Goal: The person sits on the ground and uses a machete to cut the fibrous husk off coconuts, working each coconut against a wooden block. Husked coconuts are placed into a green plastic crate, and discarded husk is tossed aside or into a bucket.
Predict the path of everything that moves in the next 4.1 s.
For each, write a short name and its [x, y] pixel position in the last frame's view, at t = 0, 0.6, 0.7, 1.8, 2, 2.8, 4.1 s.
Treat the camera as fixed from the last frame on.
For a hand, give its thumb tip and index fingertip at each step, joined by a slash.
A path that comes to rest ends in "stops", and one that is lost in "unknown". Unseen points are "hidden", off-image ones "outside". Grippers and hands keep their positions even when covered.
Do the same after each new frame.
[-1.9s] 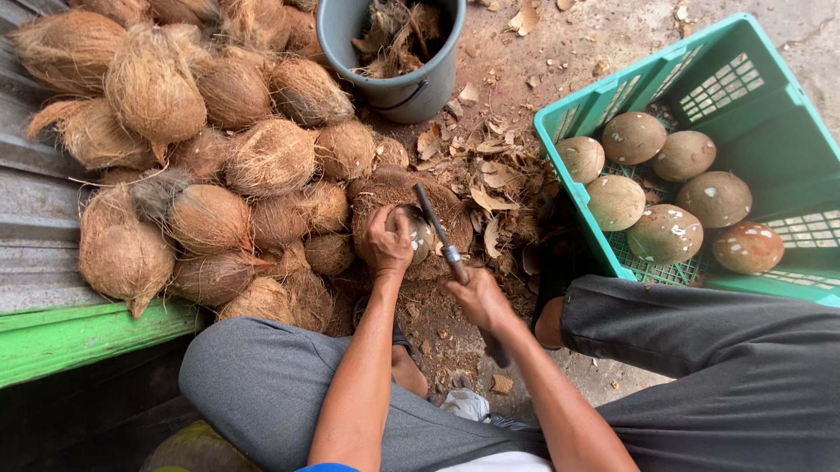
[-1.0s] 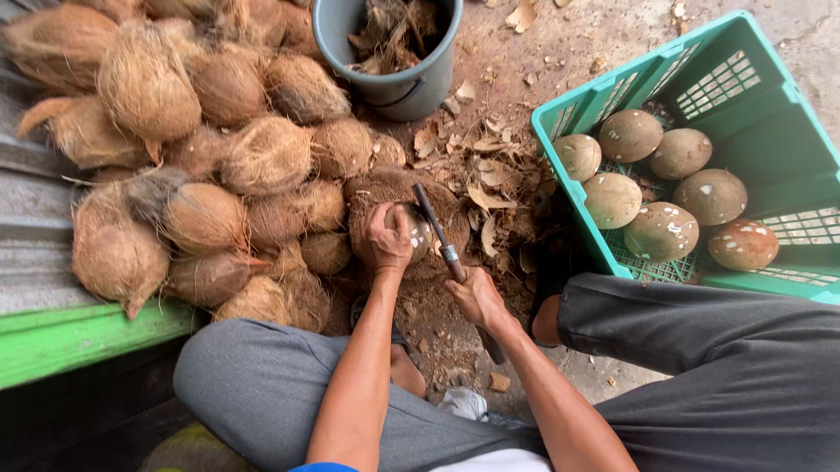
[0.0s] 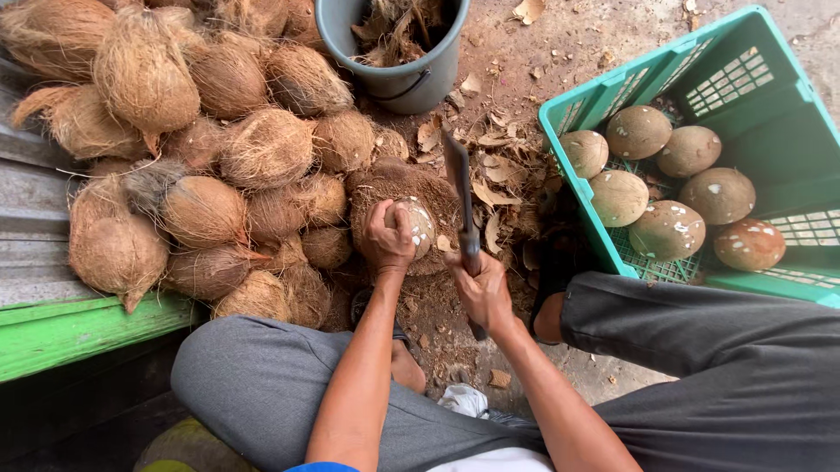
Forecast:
machete: [469, 240] [471, 236] [476, 238] [468, 229] [451, 254] [450, 251] [465, 256]
smooth coconut with white spots: [411, 228] [411, 228] [413, 232] [403, 221] [403, 222] [387, 221] [408, 232]
left hand: [399, 209]/[393, 204] [401, 205]/[396, 206] [401, 205]/[396, 204] [401, 193]/[384, 194] [400, 195]/[377, 195] [407, 209]/[355, 205] [396, 198]/[405, 204]
right hand: [452, 262]/[464, 280] [453, 259]/[462, 275] [453, 256]/[468, 276] [450, 250]/[461, 263] [443, 276]/[449, 285] [437, 271]/[450, 281] [459, 272]/[466, 279]

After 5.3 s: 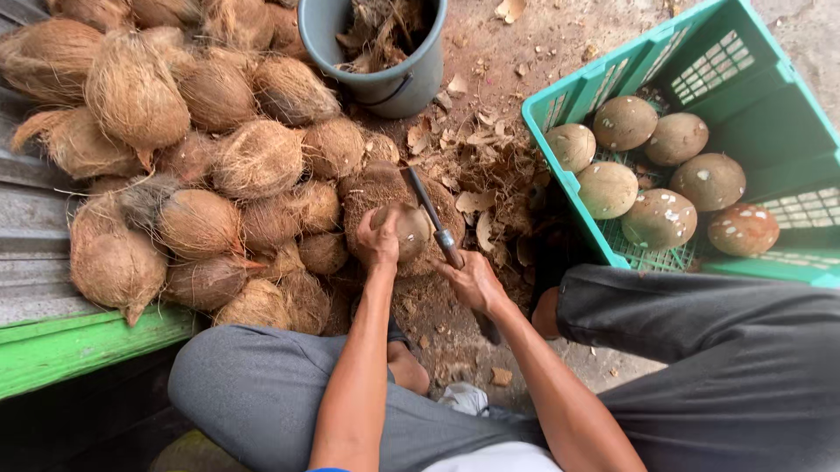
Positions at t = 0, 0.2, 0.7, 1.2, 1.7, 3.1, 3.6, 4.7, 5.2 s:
machete: [448, 244] [452, 247] [447, 257] [465, 248] [474, 243] [441, 253] [447, 249] [453, 262] [453, 262]
left hand: [391, 201]/[384, 207] [385, 204]/[384, 216] [385, 209]/[392, 216] [383, 201]/[389, 206] [410, 206]/[380, 211] [424, 251]/[392, 204] [427, 242]/[394, 201] [412, 265]/[374, 204] [429, 268]/[400, 203]
right hand: [436, 263]/[455, 279] [442, 267]/[443, 272] [453, 272]/[455, 282] [467, 259]/[474, 265] [465, 263]/[493, 273] [444, 267]/[459, 274] [455, 259]/[464, 265] [450, 213]/[428, 216] [442, 242]/[452, 211]

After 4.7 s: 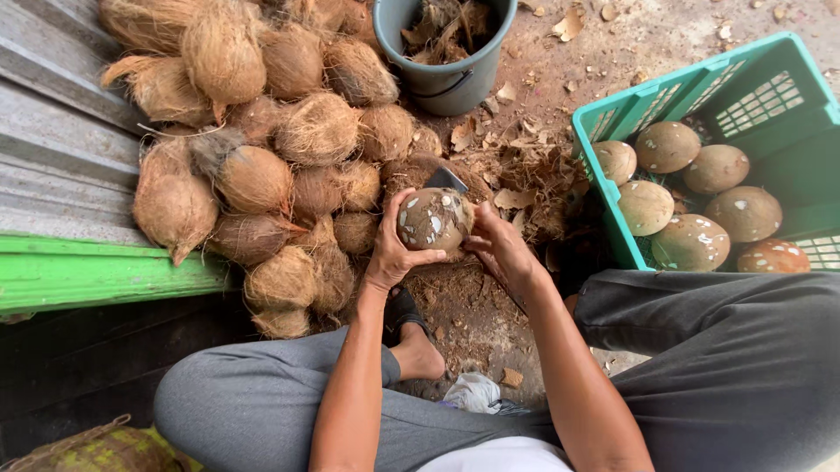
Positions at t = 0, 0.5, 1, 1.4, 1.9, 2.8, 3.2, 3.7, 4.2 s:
machete: [459, 191] [459, 191] [459, 191] [459, 191] [459, 191] [459, 191] [459, 191] [470, 228] [515, 218]
smooth coconut with white spots: [434, 220] [452, 225] [455, 226] [454, 231] [458, 230] [453, 212] [453, 220] [423, 208] [443, 211]
curved coconut shell piece: hidden [484, 216] [490, 210] [500, 209] [509, 197] [501, 115] stops
left hand: [443, 253]/[414, 189] [460, 257]/[440, 192] [459, 257]/[447, 192] [459, 260]/[455, 195] [466, 260]/[456, 197] [478, 234]/[432, 182] [476, 246]/[437, 192] [440, 222]/[399, 187] [458, 217]/[426, 181]
right hand: [486, 209]/[460, 211] [476, 234]/[486, 208] [477, 234]/[494, 194] [478, 237]/[509, 182] [491, 221]/[519, 166] [468, 220]/[478, 201] [466, 228]/[480, 217] [478, 253]/[486, 229] [510, 238]/[519, 230]

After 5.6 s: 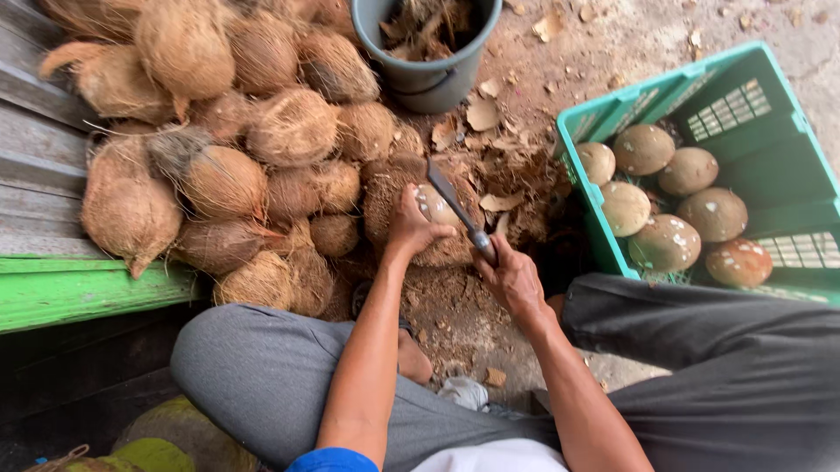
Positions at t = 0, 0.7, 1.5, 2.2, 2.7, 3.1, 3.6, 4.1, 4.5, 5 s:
machete: [482, 241] [475, 235] [456, 252] [478, 239] [488, 236] [518, 208] [495, 223] [496, 239] [513, 234] [470, 249]
smooth coconut with white spots: [432, 212] [449, 186] [615, 199] [621, 181] stops
hairy light-brown coconut: [291, 127] [291, 127] [291, 127] [299, 135] [307, 132] [413, 198] [423, 219] [431, 220] [429, 222] [419, 218]
left hand: [458, 236]/[413, 187] [467, 211]/[414, 164] [597, 237]/[601, 176] [330, 171]/[285, 87] [326, 164]/[294, 93] [434, 222]/[402, 171] [402, 182]/[398, 198] [416, 188]/[407, 200] [413, 190]/[403, 202] [402, 194]/[395, 203]
right hand: [474, 257]/[490, 254] [470, 248]/[472, 258] [446, 278]/[457, 280] [464, 254]/[472, 261] [479, 256]/[489, 262] [498, 225]/[506, 232] [476, 246]/[475, 241] [479, 251]/[474, 250] [486, 238]/[489, 257] [455, 267]/[460, 273]

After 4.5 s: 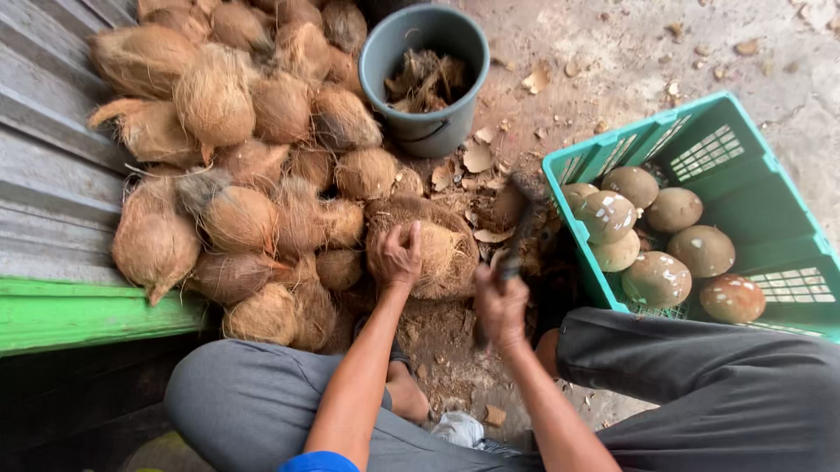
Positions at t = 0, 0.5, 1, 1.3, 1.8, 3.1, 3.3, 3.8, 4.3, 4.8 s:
machete: [507, 266] [469, 282] [464, 288] [462, 288] [463, 289] [450, 283] [443, 271] [436, 267] stops
hairy light-brown coconut: [427, 254] [417, 251] [412, 252] [403, 249] [383, 252] [396, 251] [402, 251] [407, 256] stops
left hand: [414, 225]/[405, 237] [403, 229]/[397, 238] [424, 233]/[402, 205] [417, 242]/[395, 214] [374, 228]/[349, 222] [397, 209]/[402, 206] [396, 210]/[401, 210] [410, 224]/[400, 213] [414, 222]/[409, 221] [415, 217]/[419, 221]
right hand: [481, 270]/[485, 288] [454, 299]/[459, 305] [449, 304]/[454, 313] [448, 302]/[461, 316] [453, 306]/[455, 318] [456, 305]/[469, 285] [440, 253]/[451, 244] [405, 202]/[410, 211] [438, 209]/[435, 223] [467, 274]/[464, 284]

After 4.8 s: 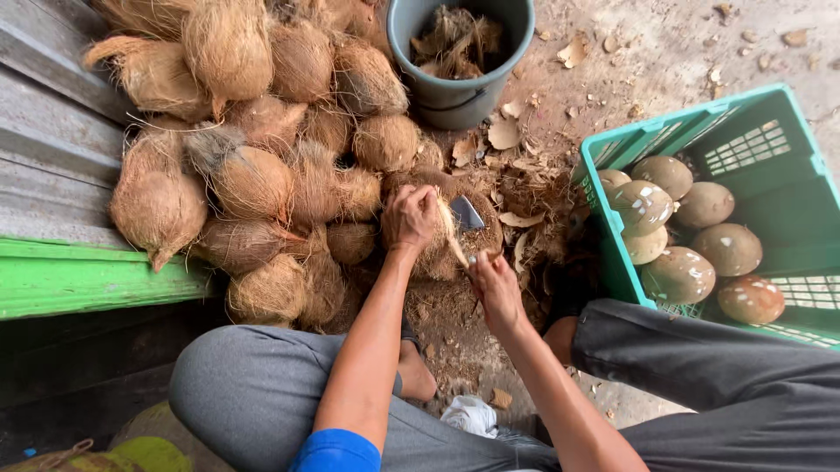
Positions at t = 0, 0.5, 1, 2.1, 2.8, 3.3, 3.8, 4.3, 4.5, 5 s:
machete: [475, 243] [472, 268] [491, 259] [538, 227] [509, 260] [488, 258] [491, 264] [479, 257] stops
hairy light-brown coconut: [432, 236] [426, 235] [423, 234] [445, 210] [452, 212] [445, 218] [438, 217] [441, 217] [442, 219] [448, 221]
left hand: [431, 193]/[433, 197] [448, 211]/[429, 188] [424, 228]/[391, 194] [408, 174]/[402, 185] [415, 187]/[422, 210] [408, 185]/[416, 204] [412, 178]/[407, 188] [419, 179]/[421, 195] [418, 179]/[416, 192] [428, 175]/[425, 187]
right hand: [481, 256]/[477, 266] [473, 290]/[500, 254] [475, 278]/[484, 261] [525, 242]/[522, 246] [488, 263]/[489, 277] [485, 270]/[485, 285] [472, 279]/[481, 292] [466, 282]/[479, 294] [472, 281]/[482, 284] [482, 265]/[483, 272]

